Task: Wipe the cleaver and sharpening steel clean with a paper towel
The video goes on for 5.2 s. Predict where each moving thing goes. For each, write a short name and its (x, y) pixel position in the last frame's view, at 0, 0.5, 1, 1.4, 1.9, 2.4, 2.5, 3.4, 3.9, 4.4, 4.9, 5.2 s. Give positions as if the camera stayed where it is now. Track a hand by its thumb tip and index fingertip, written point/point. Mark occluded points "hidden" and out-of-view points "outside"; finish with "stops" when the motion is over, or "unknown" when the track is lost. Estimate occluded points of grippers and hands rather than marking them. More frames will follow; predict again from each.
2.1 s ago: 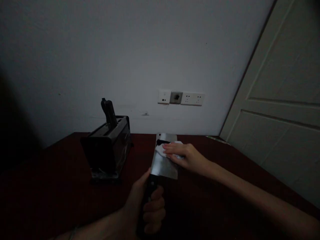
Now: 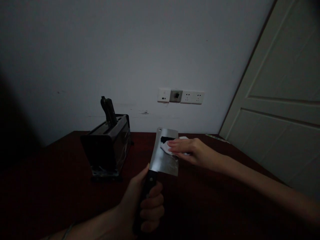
steel cleaver with black handle: (161, 165) (160, 162) (160, 161) (160, 164) (162, 154) (162, 157) (162, 157) (164, 158) (162, 158) (162, 158) (163, 153) (163, 150)
white paper towel: (173, 147) (171, 161) (167, 160) (168, 153) (168, 147) (164, 157) (168, 155) (170, 157) (168, 157) (170, 153) (164, 154) (160, 152)
left hand: (152, 166)/(151, 193) (151, 165)/(151, 193) (151, 164)/(152, 192) (151, 167)/(153, 192) (155, 158)/(159, 182) (155, 163)/(157, 188) (153, 161)/(155, 188) (159, 163)/(158, 195) (157, 163)/(159, 193) (157, 164)/(157, 196) (156, 159)/(161, 179) (156, 154)/(160, 173)
right hand: (177, 157)/(166, 154) (179, 170)/(166, 164) (174, 172)/(161, 171) (172, 164)/(162, 162) (165, 152)/(158, 141) (163, 166)/(154, 162) (166, 165)/(158, 163) (166, 170)/(161, 170) (166, 168)/(160, 169) (169, 161)/(158, 159) (162, 156)/(156, 155) (163, 153)/(156, 155)

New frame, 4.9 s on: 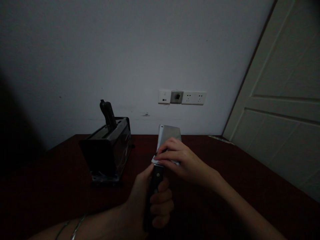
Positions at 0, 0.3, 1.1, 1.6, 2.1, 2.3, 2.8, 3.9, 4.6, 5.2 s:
steel cleaver with black handle: (163, 159) (163, 155) (164, 157) (164, 156) (164, 157) (164, 157) (162, 157) (161, 161) (159, 155) (157, 145)
white paper towel: (165, 160) (160, 158) hidden hidden hidden hidden hidden hidden (184, 214) outside
left hand: (157, 164)/(161, 188) (156, 159)/(159, 180) (158, 161)/(160, 180) (159, 161)/(160, 180) (159, 160)/(160, 181) (158, 162)/(161, 180) (158, 162)/(160, 181) (155, 164)/(158, 188) (153, 157)/(158, 175) (159, 150)/(164, 163)
right hand: (162, 162)/(156, 161) (163, 159)/(156, 160) (163, 160)/(157, 162) (165, 161)/(158, 165) (165, 161)/(159, 165) (164, 161)/(157, 165) (163, 162)/(156, 165) (169, 167)/(161, 173) (178, 212)/(173, 190) (170, 174)/(169, 183)

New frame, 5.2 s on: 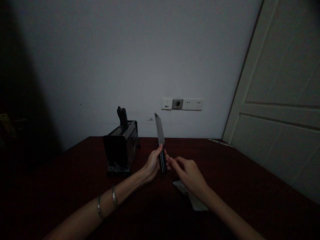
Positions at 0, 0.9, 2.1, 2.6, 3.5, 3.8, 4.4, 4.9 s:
white paper towel: (193, 197) (193, 197) (193, 197) (192, 195) (183, 165) (183, 164) (179, 165) (177, 165)
left hand: (162, 143)/(166, 154) (169, 145)/(171, 154) (172, 146)/(173, 153) (169, 149)/(165, 154) (173, 155)/(170, 159) (175, 156)/(171, 160) (173, 155)/(169, 160) (172, 155)/(168, 159)
right hand: (170, 159)/(170, 168) (161, 164)/(161, 154) (166, 164)/(160, 168) (183, 188)/(179, 175) (173, 152)/(170, 151) (172, 151)/(169, 149) (168, 151)/(165, 150) (166, 151)/(163, 150)

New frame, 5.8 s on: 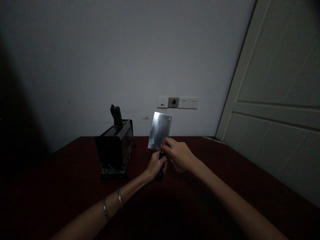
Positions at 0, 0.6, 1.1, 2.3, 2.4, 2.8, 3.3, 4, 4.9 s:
steel cleaver with black handle: (158, 141) (159, 141) (157, 140) (160, 136) (161, 136) (162, 138) (162, 138) (170, 131) (159, 137)
white paper towel: (178, 167) (184, 168) (189, 181) (193, 187) stops
left hand: (170, 156)/(166, 161) (170, 153)/(166, 158) (168, 152)/(164, 158) (169, 140)/(170, 144) (168, 140)/(170, 144) (169, 139)/(174, 143) (168, 136)/(179, 143) (173, 140)/(182, 147) (166, 116)/(170, 116)
right hand: (165, 151)/(163, 151) (176, 152)/(171, 150) (176, 163)/(176, 163) (172, 168)/(172, 152) (171, 165)/(171, 150) (169, 160)/(169, 145) (170, 153)/(165, 140) (176, 118)/(176, 115) (156, 104)/(159, 112)

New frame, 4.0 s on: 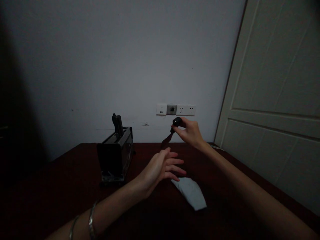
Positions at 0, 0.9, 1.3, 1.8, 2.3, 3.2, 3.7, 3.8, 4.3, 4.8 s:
steel cleaver with black handle: (169, 139) (157, 145) (155, 146) (134, 129) (98, 107) (99, 112) (102, 114) (102, 115) (104, 116) (107, 122)
left hand: (170, 148)/(179, 154) (164, 125)/(167, 125) (164, 125)/(166, 126) (134, 89)/(140, 94) (93, 69)/(101, 75) (100, 83)/(103, 87) (104, 87)/(108, 89) (105, 87)/(109, 89) (108, 90)/(111, 92) (111, 98)/(113, 99)
right hand: (174, 126)/(173, 124) (154, 116)/(158, 122) (153, 117)/(153, 119) (161, 150)/(158, 146) (146, 182)/(150, 171) stops

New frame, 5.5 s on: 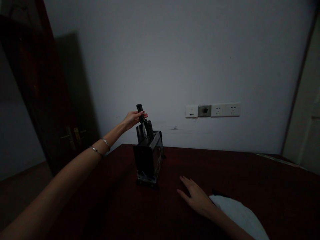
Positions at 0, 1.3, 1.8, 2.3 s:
left hand: (143, 112)/(145, 113) (144, 120)/(146, 119) (145, 126)/(146, 125) (145, 128)/(146, 127)

